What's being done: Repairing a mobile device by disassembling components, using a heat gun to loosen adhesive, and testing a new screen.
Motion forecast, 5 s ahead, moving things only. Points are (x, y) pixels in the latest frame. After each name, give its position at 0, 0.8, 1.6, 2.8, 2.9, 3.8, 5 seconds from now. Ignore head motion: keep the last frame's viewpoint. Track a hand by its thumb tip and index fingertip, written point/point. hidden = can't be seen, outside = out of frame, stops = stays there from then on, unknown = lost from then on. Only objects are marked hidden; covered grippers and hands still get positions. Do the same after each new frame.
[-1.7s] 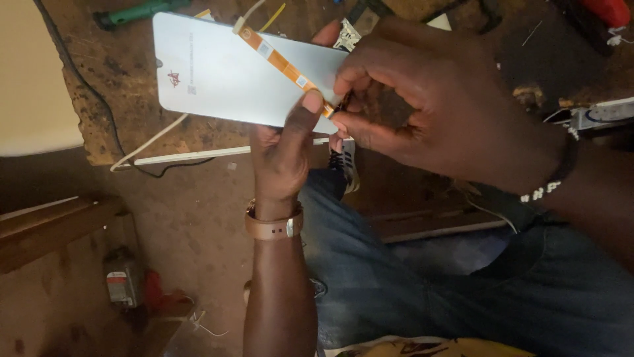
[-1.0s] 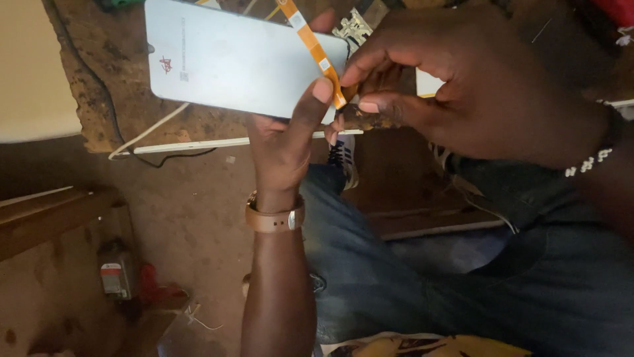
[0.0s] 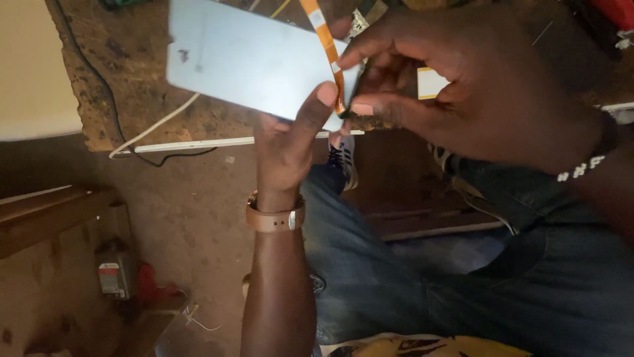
left hand: (331, 90)/(328, 80) (335, 113)/(334, 104) (351, 124)/(358, 111) (346, 115)/(350, 33) (345, 116)/(349, 33) (348, 116)/(345, 41) (341, 99)/(345, 28)
right hand: (357, 111)/(345, 60) (358, 97)/(365, 73) (361, 95)/(371, 75) (389, 60)/(383, 49) (390, 59)/(384, 49) (378, 77)/(378, 59) unknown

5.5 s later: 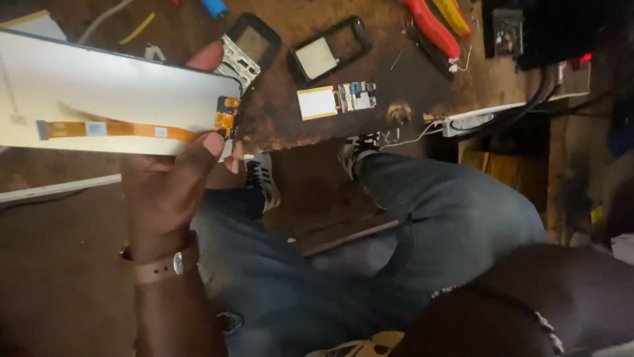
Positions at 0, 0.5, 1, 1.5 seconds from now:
silver-backed phone screen with orange flex cable: (111, 103) (93, 93) (93, 102) (92, 104)
left hand: (219, 133)/(208, 70) (211, 123)/(200, 57) (207, 132)/(200, 61) (204, 128)/(179, 73)

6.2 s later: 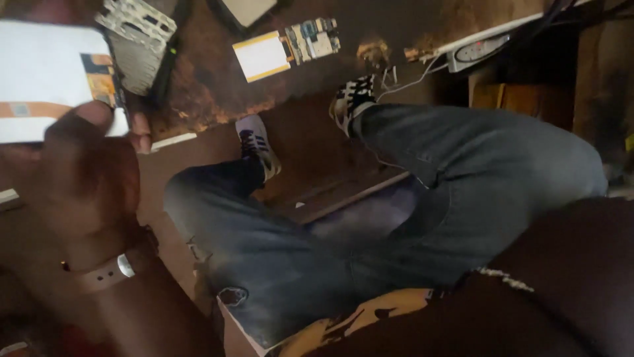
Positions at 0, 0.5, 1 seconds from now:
silver-backed phone screen with orange flex cable: (25, 83) outside outside
left hand: (107, 113)/(29, 101) (90, 98)/(47, 30) (113, 109)/(133, 136)

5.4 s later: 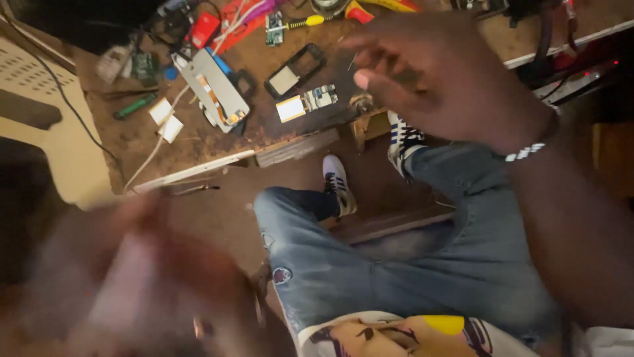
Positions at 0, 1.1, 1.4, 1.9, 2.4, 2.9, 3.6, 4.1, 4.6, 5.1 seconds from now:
silver-backed phone screen with orange flex cable: (211, 90) (225, 65) (258, 63) (194, 79) (178, 95) (167, 93) (161, 97) (159, 100) (158, 98) (156, 103)
left hand: (193, 184)/(167, 133) (252, 96)/(244, 102) (269, 88)/(266, 90) (213, 114)/(213, 92) (192, 122)/(199, 108) (188, 122)/(193, 111) (200, 123)/(187, 107) (192, 123)/(184, 107) (191, 121)/(185, 105) (187, 120)/(186, 109)
right hand: (357, 80)/(340, 47) (314, 131)/(308, 110) (291, 130)/(287, 118) (231, 115)/(235, 121) (213, 120)/(204, 106) (209, 119)/(195, 112) (215, 116)/(203, 111) (212, 112)/(201, 110) (212, 110)/(198, 97) (205, 120)/(193, 110)

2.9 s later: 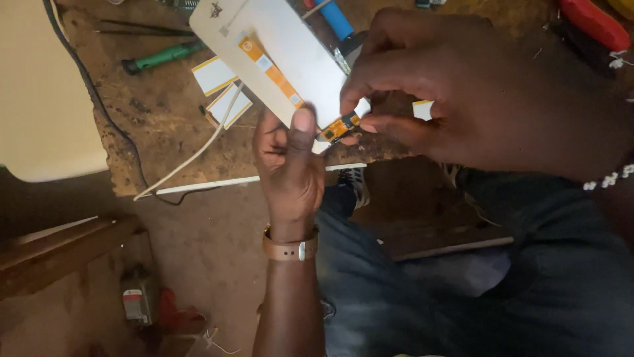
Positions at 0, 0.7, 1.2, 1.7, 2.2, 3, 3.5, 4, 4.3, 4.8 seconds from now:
silver-backed phone screen with orange flex cable: (278, 58) (264, 61) (260, 66) (256, 62) (248, 69) (237, 72) (236, 75) (254, 71) (252, 70) (260, 71)
left hand: (305, 114)/(302, 92) (326, 121)/(298, 85) (315, 119)/(297, 86) (313, 115)/(296, 82) (305, 111)/(296, 89) (299, 115)/(296, 104) (298, 113)/(294, 102) (313, 112)/(295, 92) stops
right hand: (372, 127)/(351, 112) (376, 121)/(362, 110) (373, 113)/(359, 107) (367, 108)/(354, 83) (341, 118)/(335, 103) (330, 109)/(349, 106) (332, 115)/(339, 108) (325, 116)/(336, 106) (329, 114)/(334, 107) (350, 82)/(358, 91)

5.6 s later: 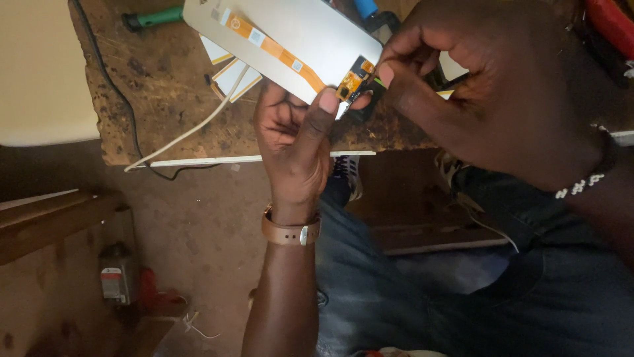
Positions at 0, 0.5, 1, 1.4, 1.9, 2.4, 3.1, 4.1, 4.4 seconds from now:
silver-backed phone screen with orange flex cable: (283, 42) (278, 39) (279, 40) (283, 41) (288, 41) (313, 41) (298, 40) (360, 34) (368, 40)
left hand: (330, 95)/(309, 59) (332, 94)/(310, 57) (332, 95)/(307, 56) (327, 94)/(306, 52) (328, 96)/(309, 59) (314, 97)/(325, 61) (328, 100)/(326, 65) (391, 119)/(391, 89) (394, 123)/(395, 95)
right hand: (380, 66)/(385, 73) (380, 69)/(389, 76) (382, 68)/(389, 75) (390, 57)/(394, 55) (383, 72)/(372, 49) (374, 68)/(366, 56) (394, 54)/(375, 51) (409, 51)/outside (412, 49)/outside

